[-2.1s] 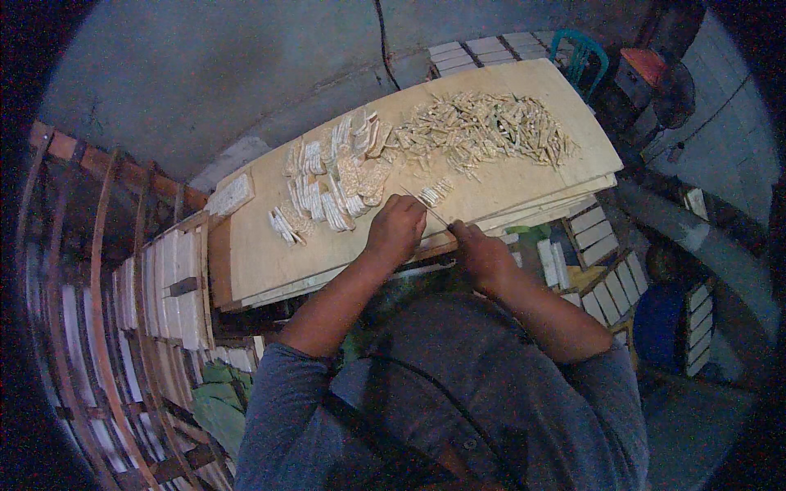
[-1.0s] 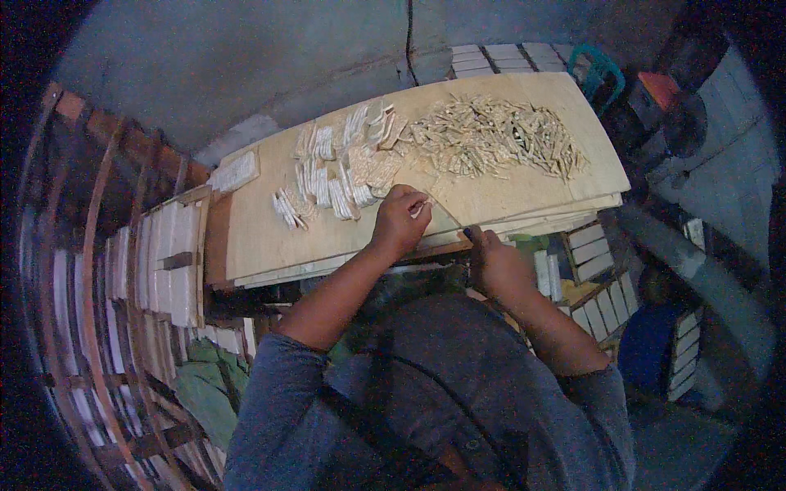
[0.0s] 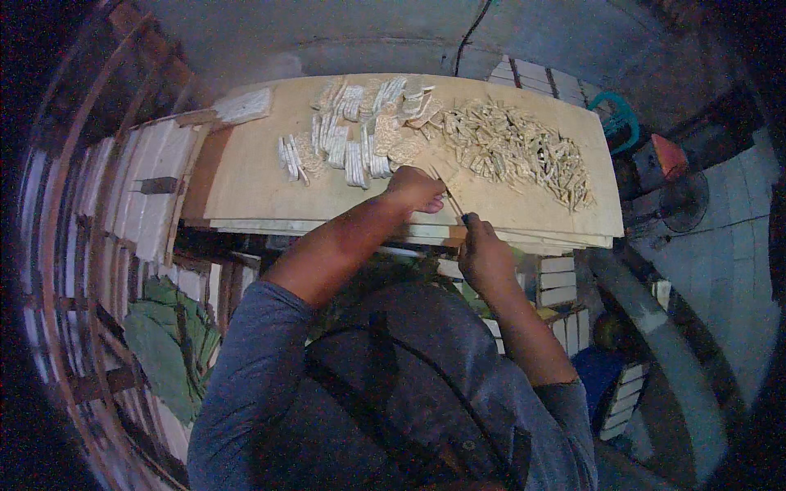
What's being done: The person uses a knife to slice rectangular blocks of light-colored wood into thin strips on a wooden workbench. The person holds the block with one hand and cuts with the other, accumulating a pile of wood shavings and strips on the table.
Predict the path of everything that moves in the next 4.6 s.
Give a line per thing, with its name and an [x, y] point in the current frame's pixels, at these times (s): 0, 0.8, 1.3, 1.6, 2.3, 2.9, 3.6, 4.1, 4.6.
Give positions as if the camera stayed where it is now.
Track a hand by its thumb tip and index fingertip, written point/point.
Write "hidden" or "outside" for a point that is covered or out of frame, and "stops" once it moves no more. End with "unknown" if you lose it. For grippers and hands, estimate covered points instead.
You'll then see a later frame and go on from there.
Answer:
kitchen knife with dark handle: [457, 207] [465, 220] [461, 217] [462, 219] [484, 202] [480, 206] [485, 203] [478, 206] [473, 210]
stack of pale slices: [402, 145] [402, 145] [402, 145] [402, 145] [399, 137] [404, 144] [429, 171] [446, 179] [454, 194]
left hand: [444, 187]/[439, 193] [445, 188]/[442, 193] [444, 191]/[439, 196] [439, 198]/[433, 201] [402, 165]/[394, 147] [400, 158]/[401, 145] [427, 181]/[421, 154] [443, 197]/[442, 160] [448, 208]/[449, 178]
right hand: [469, 245]/[469, 221] [479, 258]/[480, 234] [473, 251]/[472, 231] [470, 256]/[471, 231] [488, 233]/[490, 218] [485, 233]/[487, 222] [489, 236]/[494, 219] [484, 236]/[488, 222] [475, 247]/[486, 232]

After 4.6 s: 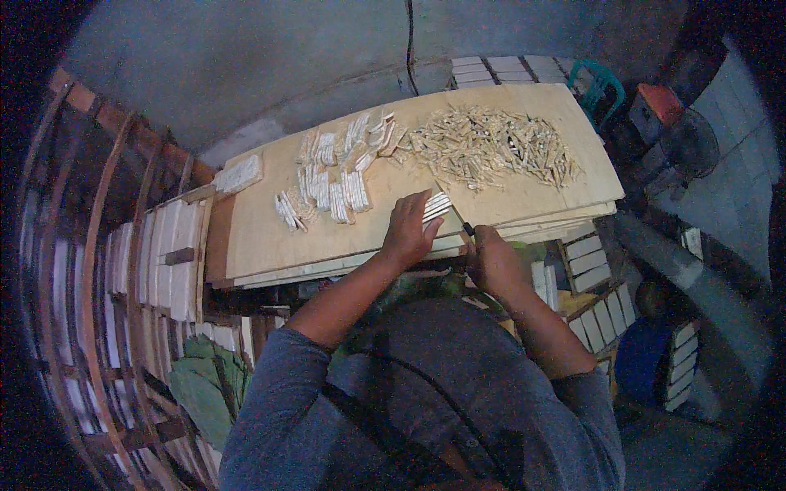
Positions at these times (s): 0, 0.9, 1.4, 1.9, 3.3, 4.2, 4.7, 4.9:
kitchen knife with dark handle: [459, 216] [488, 191] [466, 221] [477, 215] [463, 227] [459, 231] [460, 230] [438, 211]
stack of pale slices: [435, 206] [415, 221] [432, 206] [433, 204] [435, 210] [431, 212] stops
left hand: [436, 221]/[429, 192] [424, 228]/[411, 210] [432, 224]/[418, 198] [437, 211]/[430, 192] [439, 214]/[437, 208] [434, 216]/[433, 211] stops
right hand: [471, 251]/[478, 234] [500, 218]/[506, 209] [485, 249]/[483, 229] [484, 245]/[484, 224] [473, 263]/[475, 230] [472, 267]/[473, 236] [468, 268]/[471, 236] [453, 255]/[454, 223]

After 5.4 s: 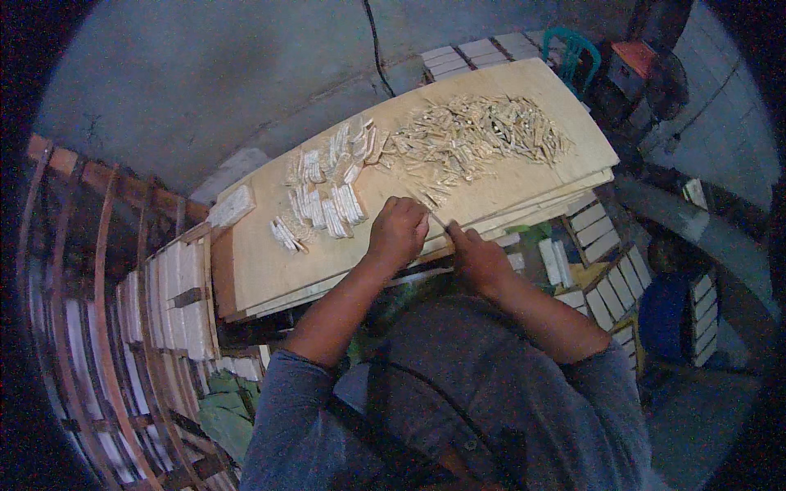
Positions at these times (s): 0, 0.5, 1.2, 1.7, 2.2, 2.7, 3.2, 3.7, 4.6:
kitchen knife with dark handle: [440, 221] [448, 231] [485, 192] [466, 217] [444, 219] [441, 219] [454, 235] [459, 238] [480, 198]
left hand: [425, 221]/[422, 214] [424, 223]/[419, 218] [415, 229]/[404, 201] [429, 218]/[420, 195] [427, 221]/[428, 209] [425, 222]/[426, 212] [424, 226]/[423, 216] [423, 226]/[422, 216] [427, 223]/[408, 194]
right hand: [461, 259]/[455, 225] [466, 263]/[459, 234] [494, 221]/[492, 197] [482, 242]/[477, 218] [467, 254]/[461, 224] [466, 257]/[460, 227] [473, 266]/[465, 236] [472, 270]/[465, 238] [493, 225]/[490, 201]

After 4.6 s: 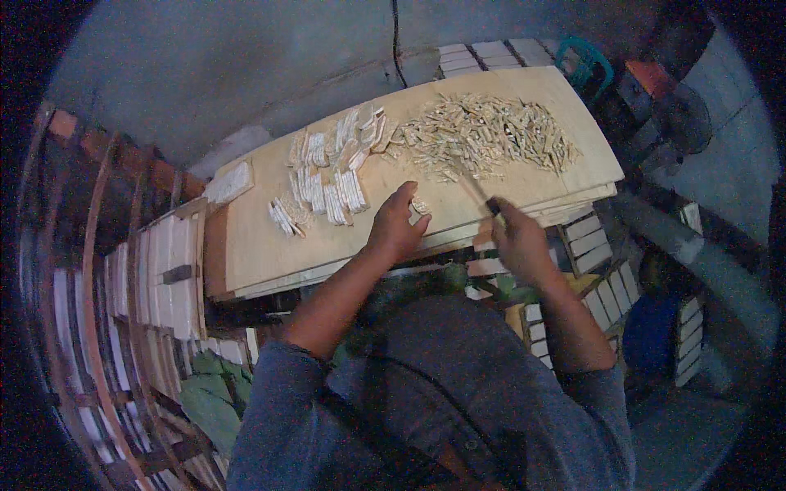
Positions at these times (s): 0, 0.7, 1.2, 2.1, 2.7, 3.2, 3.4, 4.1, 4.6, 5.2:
kitchen knife with dark handle: [485, 199] [435, 210] [456, 231] [438, 212] [447, 223] [487, 174] [479, 203] [458, 193] [454, 218] [458, 210]
stack of pale rectangular slices: [351, 190] [351, 190] [351, 190] [351, 190] [351, 190] [351, 190] [351, 190] [351, 190] [355, 178] [408, 210]
left hand: [429, 219]/[413, 187] [423, 215]/[424, 204] [422, 207]/[414, 197] [428, 198]/[427, 208] [431, 201]/[428, 208] [438, 196]/[435, 197] [424, 173]/[418, 167] [341, 218]/[316, 199] [369, 192]/[340, 176] [405, 217]/[388, 200]
right hand: [496, 226]/[495, 202] [455, 240]/[449, 213] [476, 262]/[472, 236] [454, 239]/[449, 215] [464, 251]/[457, 227] [497, 205]/[494, 181] [497, 227]/[492, 206] [476, 219]/[471, 196] [466, 241]/[464, 219] [478, 238]/[475, 217]

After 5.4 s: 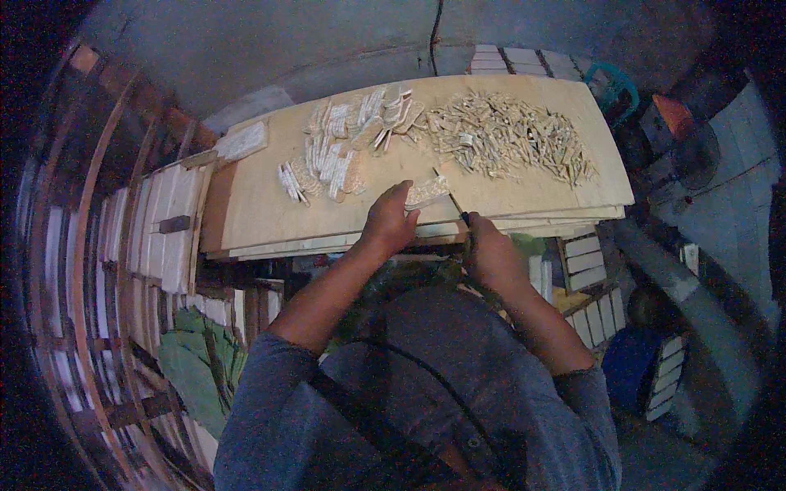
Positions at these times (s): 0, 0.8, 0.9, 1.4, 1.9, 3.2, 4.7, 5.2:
kitchen knife with dark handle: [458, 207] [480, 222] [490, 211] [472, 207] [473, 214] [472, 218] [471, 211] [468, 224]
stack of pale rectangular slices: [426, 193] [432, 189] [425, 191] [433, 187] [437, 186] [442, 188] stops
left hand: [418, 214]/[408, 183] [426, 208]/[420, 177] [420, 209]/[412, 179] [432, 204]/[422, 175] [438, 203]/[426, 174] [439, 200]/[443, 187] [438, 197]/[439, 190] [437, 205]/[438, 191]
right hand: [473, 242]/[472, 220] [491, 249]/[493, 229] [496, 237]/[502, 222] [483, 242]/[484, 224] [480, 237]/[482, 224] [481, 258]/[481, 222] [478, 247]/[478, 213] [477, 262]/[478, 224]

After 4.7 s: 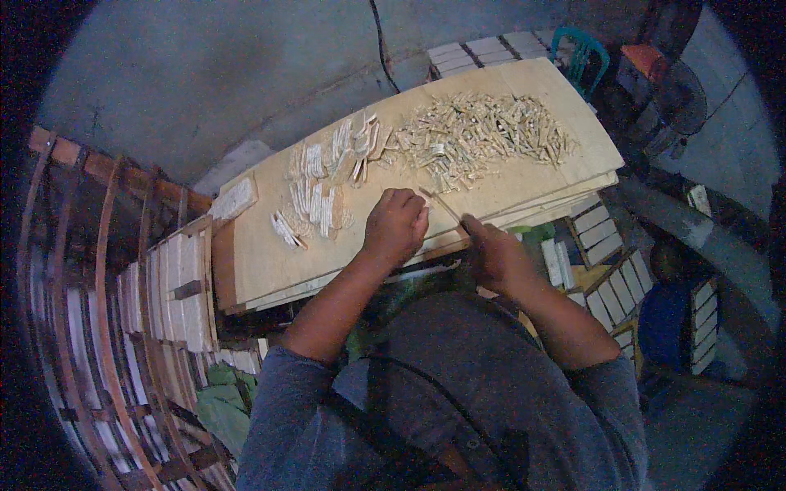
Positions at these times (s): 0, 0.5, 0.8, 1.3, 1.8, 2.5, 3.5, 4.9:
kitchen knife with dark handle: [458, 218] [459, 231] [432, 210] [425, 207] [426, 211] [441, 231] [453, 218] [422, 207]
stack of pale rectangular slices: [421, 206] [420, 209] [417, 210] [414, 211] [412, 212] [410, 216] [385, 220] [410, 214]
left hand: [422, 213]/[422, 206] [424, 221]/[422, 207] [419, 218]/[419, 209] [419, 222]/[416, 210] [416, 224]/[415, 213] [414, 227]/[413, 216] [392, 231]/[378, 201] [415, 222]/[414, 209]
right hand: [473, 252]/[465, 218] [476, 266]/[469, 229] [455, 249]/[446, 219] [448, 249]/[441, 212] [447, 249]/[440, 215] [461, 267]/[451, 234] [475, 242]/[463, 214] [443, 245]/[436, 210]

